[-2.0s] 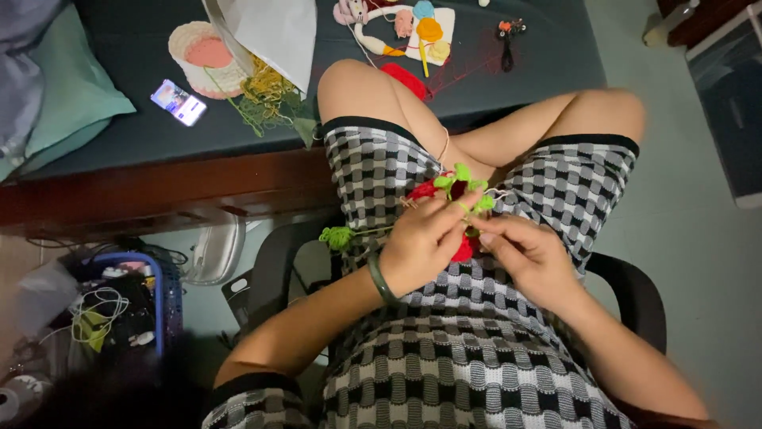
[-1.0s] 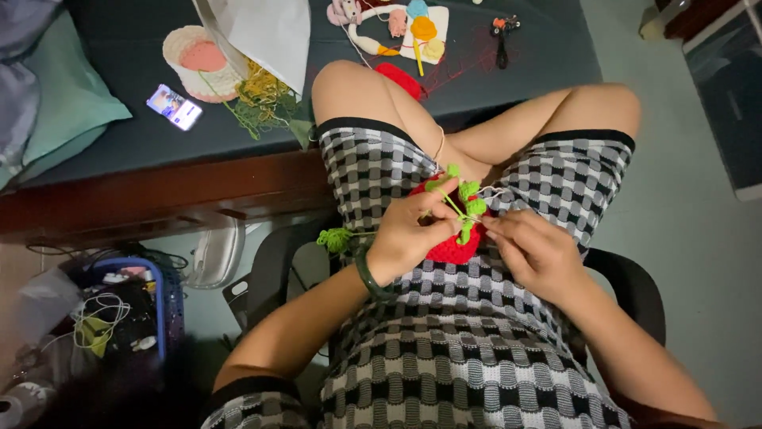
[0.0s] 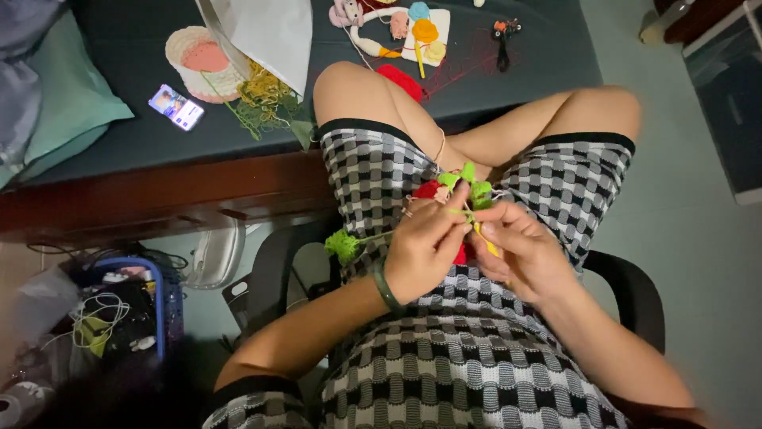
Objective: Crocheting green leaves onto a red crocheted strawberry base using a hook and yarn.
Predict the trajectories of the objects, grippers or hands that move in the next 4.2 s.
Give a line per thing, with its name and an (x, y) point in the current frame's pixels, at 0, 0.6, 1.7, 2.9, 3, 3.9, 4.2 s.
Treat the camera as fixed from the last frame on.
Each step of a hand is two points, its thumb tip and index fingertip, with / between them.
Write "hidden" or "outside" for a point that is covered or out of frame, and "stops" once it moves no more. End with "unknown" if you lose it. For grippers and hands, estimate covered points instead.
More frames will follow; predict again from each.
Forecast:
red crocheted strawberry with green leaves: (452, 203) (457, 228) (454, 227) (455, 211) (456, 210) (454, 225) (451, 225)
yellow-handled crochet hook: (486, 240) (492, 227) (485, 226) (483, 238) (482, 238) (482, 223) (487, 235)
small bundle of green yarn: (342, 245) (342, 249) (345, 241) (349, 238) (349, 234) (356, 226) (358, 228)
left hand: (466, 222)/(470, 195) (466, 228)/(467, 211) (461, 225)/(464, 214) (460, 233)/(474, 197) (461, 233)/(473, 203) (456, 222)/(464, 184) (462, 229)/(473, 191)
right hand: (485, 228)/(473, 214) (491, 233)/(494, 212) (479, 230)/(485, 211) (497, 244)/(471, 225) (490, 242)/(468, 231) (494, 235)/(483, 229) (497, 242)/(475, 217)

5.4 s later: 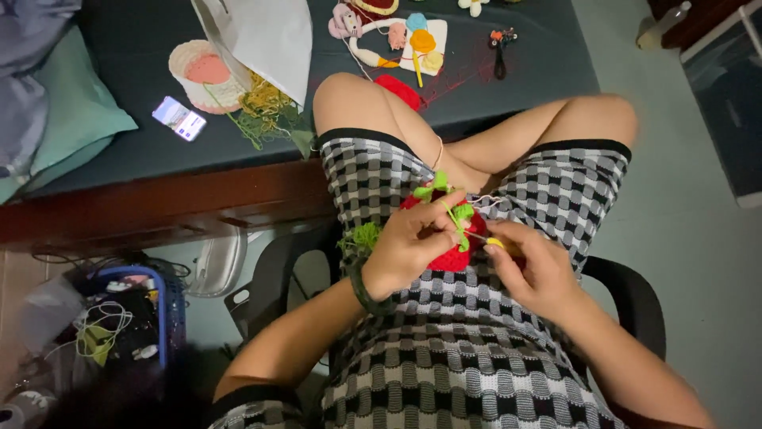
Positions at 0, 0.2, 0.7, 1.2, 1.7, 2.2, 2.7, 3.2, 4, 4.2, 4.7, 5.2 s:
red crocheted strawberry with green leaves: (452, 231) (451, 230) (448, 214) (455, 228) (451, 229) (450, 219) (451, 228) (448, 229) (446, 227) (446, 227) (443, 227) (432, 208)
small bundle of green yarn: (362, 237) (364, 238) (372, 241) (365, 241) (365, 239) (369, 227) (366, 231) (367, 231) (369, 223) (369, 222) (372, 223) (382, 221)
left hand: (455, 238)/(459, 235) (462, 235)/(469, 233) (464, 234)/(465, 192) (454, 241)/(466, 225) (459, 241)/(473, 198) (455, 233)/(464, 223) (450, 239)/(451, 238) (458, 238)/(467, 229) (447, 240)/(441, 246) (449, 236)/(444, 242) (450, 236)/(454, 221) (451, 234)/(462, 194)
right hand: (491, 249)/(491, 228) (490, 251)/(472, 225) (480, 238)/(474, 225) (487, 250)/(492, 231) (492, 257)/(467, 233) (477, 241)/(467, 227) (483, 250)/(484, 233) (494, 255)/(470, 229) (478, 247)/(483, 224) (482, 246)/(486, 223) (489, 253)/(474, 220) (480, 240)/(468, 226)

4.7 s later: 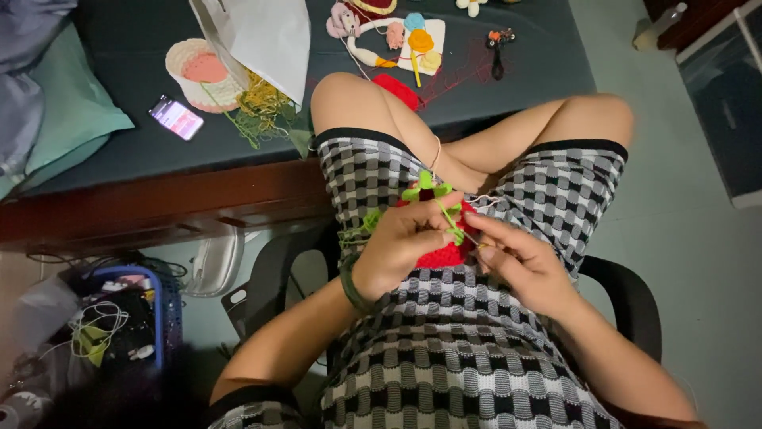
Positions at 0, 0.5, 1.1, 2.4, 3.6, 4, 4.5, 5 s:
red crocheted strawberry with green leaves: (443, 226) (432, 207) (445, 224) (443, 224) (440, 220) (441, 221) (438, 218) (439, 212)
small bundle of green yarn: (371, 222) (382, 220) (359, 236) (353, 238) (382, 208) (387, 206) (382, 210) (381, 212)
left hand: (450, 235)/(454, 220) (451, 233)/(461, 193) (446, 238)/(450, 238) (448, 234)/(449, 235) (448, 219)/(452, 215) (448, 224)/(449, 217) (448, 226)/(448, 222) (448, 225)/(446, 229)
right hand: (488, 252)/(473, 219) (479, 239)/(467, 225) (482, 245)/(487, 222) (477, 244)/(489, 216) (483, 241)/(458, 210) (480, 237)/(459, 205) (491, 239)/(466, 224) (490, 248)/(465, 233)

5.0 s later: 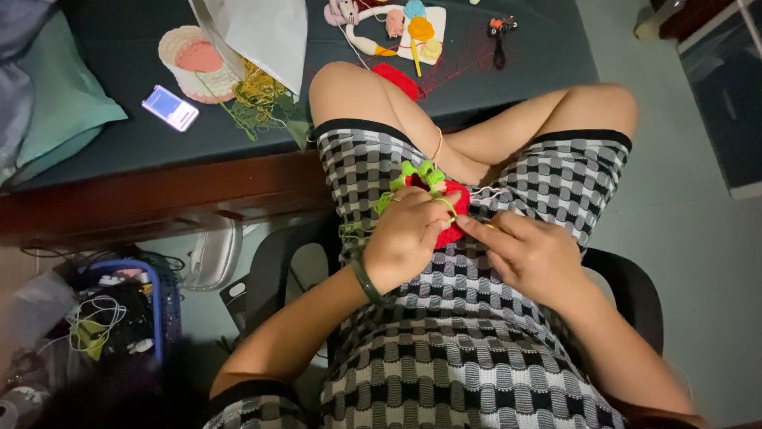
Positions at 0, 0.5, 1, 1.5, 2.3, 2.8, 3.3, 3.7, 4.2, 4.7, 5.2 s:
red crocheted strawberry with green leaves: (441, 205) (441, 203) (439, 209) (439, 217) (421, 229) (421, 227) (415, 227) (417, 232) (416, 233) (412, 221) (417, 225)
yellow-handled crochet hook: (488, 226) (480, 222) (465, 221) (472, 220) (462, 230) (469, 243) (471, 246) (470, 227) (460, 229) (466, 237) (469, 228)
left hand: (450, 219)/(448, 223) (446, 216)/(451, 209) (448, 207)/(443, 204) (449, 209)/(448, 208) (437, 209)/(438, 212) (433, 220)/(441, 212) (435, 220)/(445, 218) (433, 221)/(445, 213) (432, 225)/(431, 235) (437, 233)/(458, 210) (440, 225)/(445, 221)
right hand: (492, 242)/(467, 226) (489, 244)/(468, 229) (465, 216)/(456, 197) (491, 227)/(461, 211) (469, 232)/(448, 211) (466, 234)/(443, 212) (464, 235)/(443, 211) (469, 236)/(462, 218) (480, 242)/(475, 242) (481, 244)/(468, 231) (478, 235)/(457, 217)

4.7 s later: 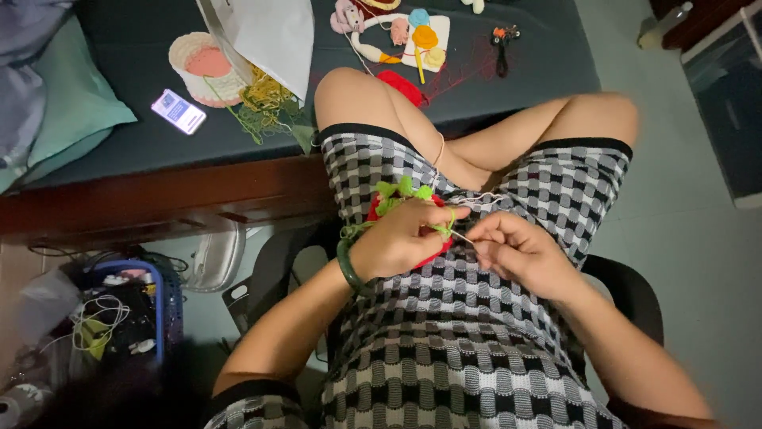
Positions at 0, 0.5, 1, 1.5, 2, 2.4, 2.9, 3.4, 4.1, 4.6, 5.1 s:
red crocheted strawberry with green leaves: (414, 224) (419, 228) (425, 236) (421, 223) (423, 221) (426, 235) (424, 234) (423, 226) (425, 224) (424, 216) (427, 229)
yellow-handled crochet hook: (468, 241) (471, 231) (474, 233) (466, 236) (468, 238) (470, 225) (468, 231) (472, 230) (477, 229) (458, 221) (469, 220)
left hand: (439, 236)/(460, 214) (442, 229)/(447, 224) (440, 224)/(450, 226) (449, 232)/(459, 213) (449, 215)/(449, 223) (438, 218)/(448, 213) (433, 222)/(445, 216) (438, 232)/(445, 227) (442, 224)/(445, 212) (449, 216)/(446, 203) (448, 227)/(447, 209)
right hand: (483, 248)/(470, 235) (480, 239)/(459, 220) (483, 241)/(463, 231) (473, 243)/(458, 223) (466, 228)/(451, 203) (475, 230)/(462, 212) (471, 235)/(454, 222) (496, 236)/(460, 234) (482, 241)/(453, 228) (464, 224)/(456, 209) (484, 231)/(461, 219)

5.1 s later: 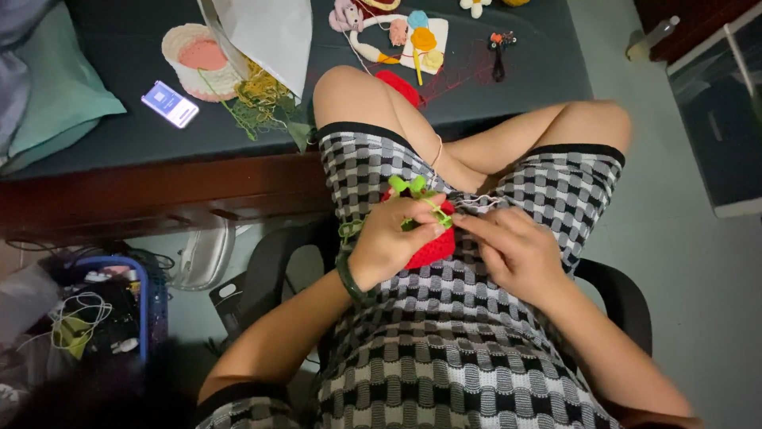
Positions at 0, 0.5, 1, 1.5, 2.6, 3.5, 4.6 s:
yellow-handled crochet hook: (469, 223) (477, 237) (461, 233) (461, 223) (471, 211) (463, 216) (463, 232)
left hand: (448, 230)/(448, 212) (443, 223)/(443, 226) (437, 231)/(435, 225) (428, 220)/(436, 209) (438, 217)/(431, 187) (390, 223)/(401, 205) (384, 221)/(389, 221)
right hand: (484, 235)/(462, 222) (485, 244)/(458, 229) (464, 240)/(445, 214) (468, 229)/(447, 212) (479, 209)/(473, 197) (457, 219)/(451, 192) (439, 223)/(439, 223)

